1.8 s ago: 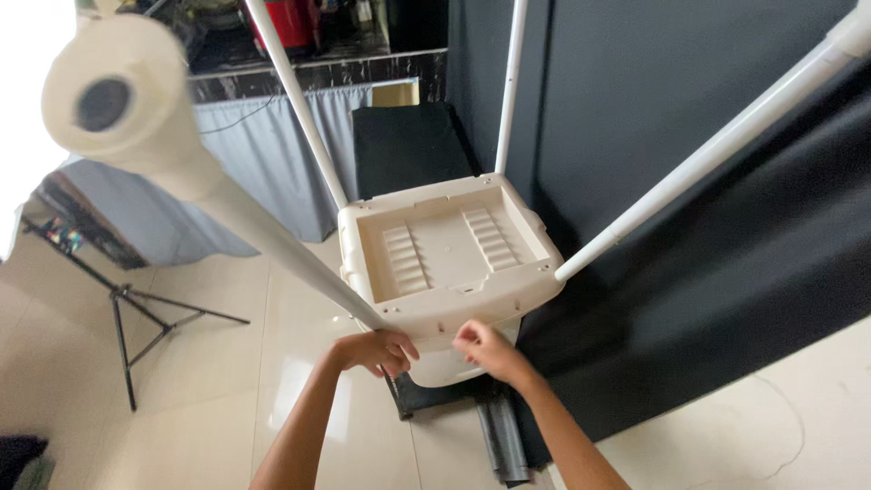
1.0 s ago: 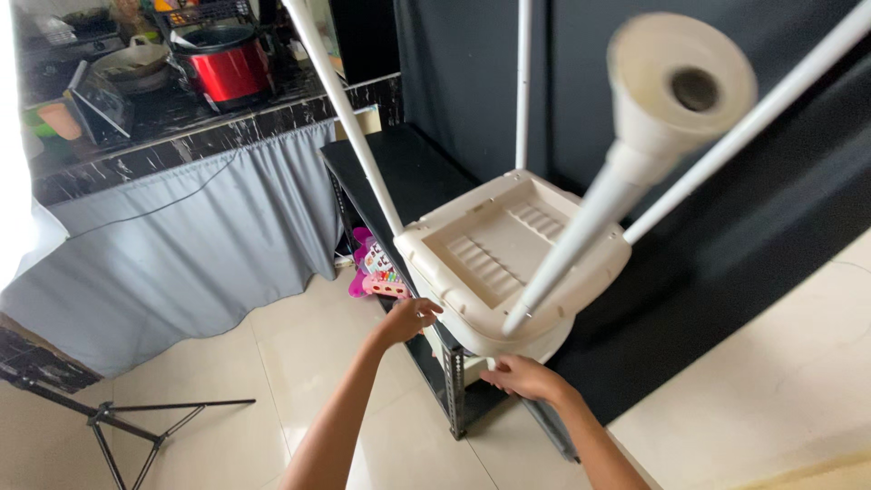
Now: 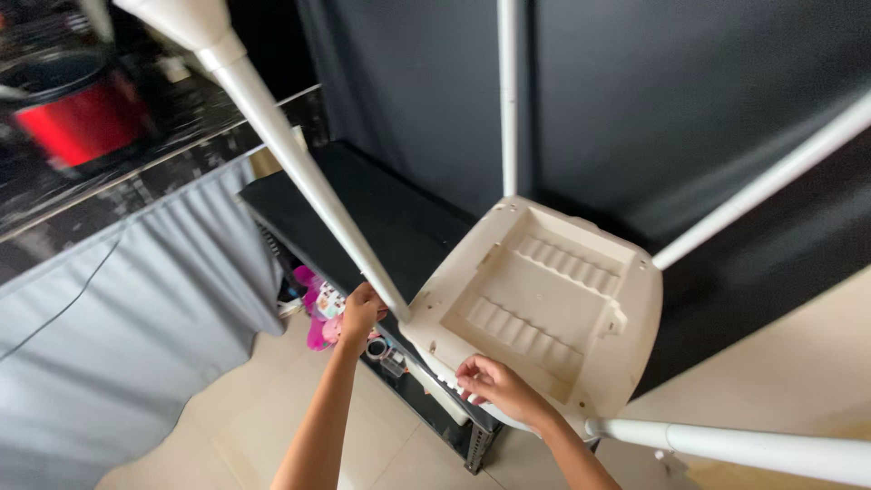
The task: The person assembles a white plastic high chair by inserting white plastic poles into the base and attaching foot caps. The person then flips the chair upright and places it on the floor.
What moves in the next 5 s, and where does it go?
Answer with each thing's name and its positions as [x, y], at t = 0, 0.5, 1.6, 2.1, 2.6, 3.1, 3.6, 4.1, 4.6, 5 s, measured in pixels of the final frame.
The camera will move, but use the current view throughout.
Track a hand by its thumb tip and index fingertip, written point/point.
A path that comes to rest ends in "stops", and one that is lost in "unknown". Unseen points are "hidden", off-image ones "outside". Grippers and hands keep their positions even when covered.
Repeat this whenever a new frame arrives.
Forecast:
white plastic high chair: [538, 306] [523, 301] [529, 306] [534, 307] [542, 360] [565, 414] outside outside outside outside
left hand: [383, 295]/[388, 283] [420, 257]/[437, 271] [491, 249]/[465, 233] [505, 267]/[500, 258] [459, 343]/[449, 347] [469, 389]/[474, 416] [521, 474]/outside [556, 377]/[531, 365] [614, 365]/[604, 353] [643, 267]/[647, 256]
right hand: [463, 378]/[462, 378] [477, 375]/[492, 359] [467, 274]/[485, 270] [486, 292]/[507, 284] [518, 380]/[535, 368] [551, 456]/[569, 440] outside outside outside outside

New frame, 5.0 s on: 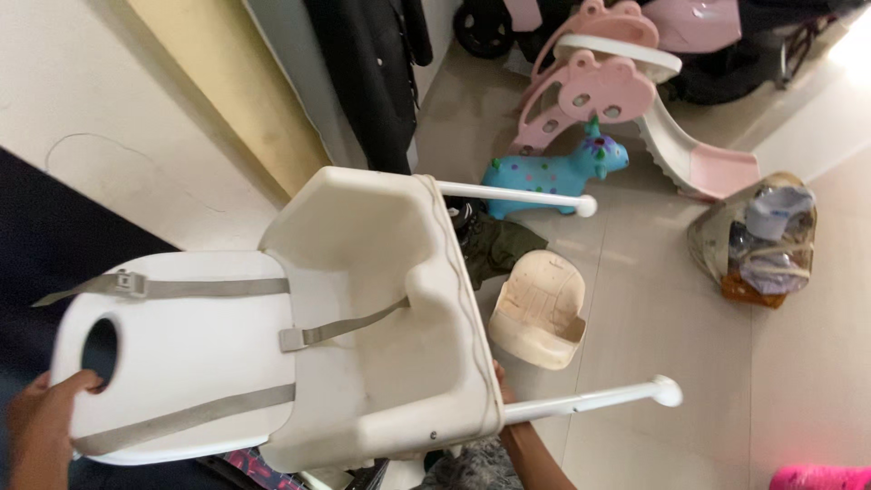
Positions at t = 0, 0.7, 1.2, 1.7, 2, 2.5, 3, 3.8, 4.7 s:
white plastic high chair: [361, 324] [333, 343] [336, 346] [312, 347] [302, 364] [311, 373] [303, 368] [294, 343] [290, 343]
left hand: [98, 375]/[85, 368] [122, 367]/[101, 359] [195, 329]/[178, 323] [177, 328]/[163, 317] [167, 343]/[148, 336] [281, 437]/[248, 460] [293, 441]/[233, 462] [308, 420]/[277, 419] [202, 484]/[174, 486]
right hand: [488, 364]/[474, 359] [403, 422]/[401, 410] [424, 426]/[403, 427] [405, 403]/[409, 412] [417, 406]/[420, 409] [396, 294]/[403, 273] [370, 293]/[351, 274] [380, 288]/[363, 268] [366, 221]/[356, 210]

